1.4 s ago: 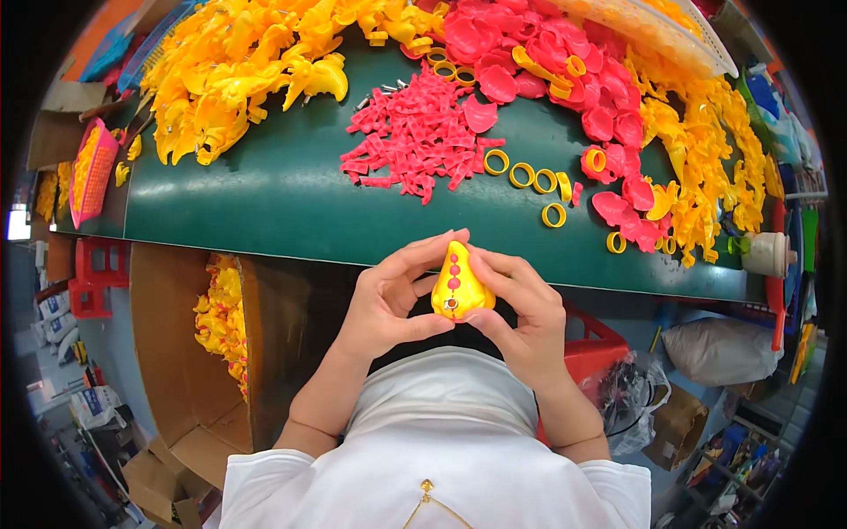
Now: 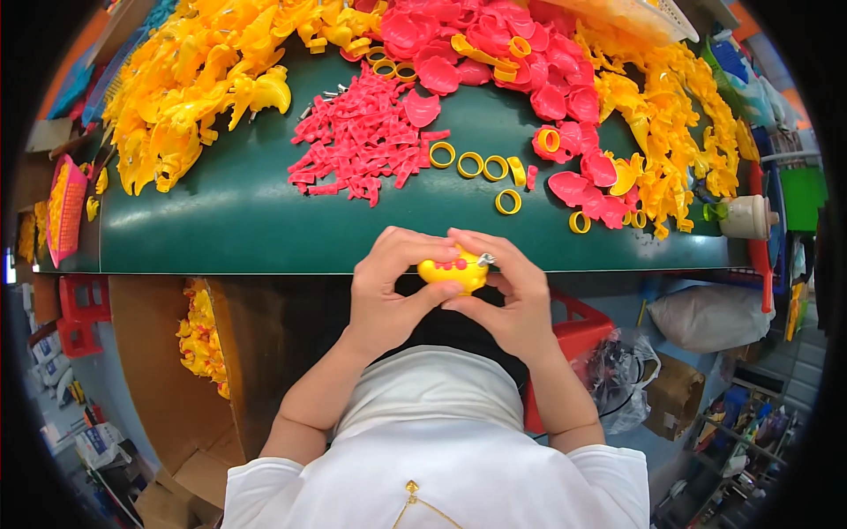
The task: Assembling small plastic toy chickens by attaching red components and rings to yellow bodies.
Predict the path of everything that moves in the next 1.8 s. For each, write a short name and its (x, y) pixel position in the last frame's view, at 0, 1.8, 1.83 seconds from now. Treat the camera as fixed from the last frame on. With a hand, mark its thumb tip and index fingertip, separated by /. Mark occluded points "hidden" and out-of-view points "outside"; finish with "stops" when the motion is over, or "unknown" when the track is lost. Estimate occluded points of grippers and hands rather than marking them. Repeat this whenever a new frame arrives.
yellow toy chicken body half with metal pin and red piece: (450, 276) (402, 258) (389, 255)
yellow toy chicken body half with red comb: (459, 262) (489, 237) (511, 230)
left hand: (455, 286)/(445, 252) (414, 299)/(409, 208) (398, 292)/(393, 203)
right hand: (446, 302)/(457, 247) (474, 314)/(459, 242) (487, 301)/(481, 226)

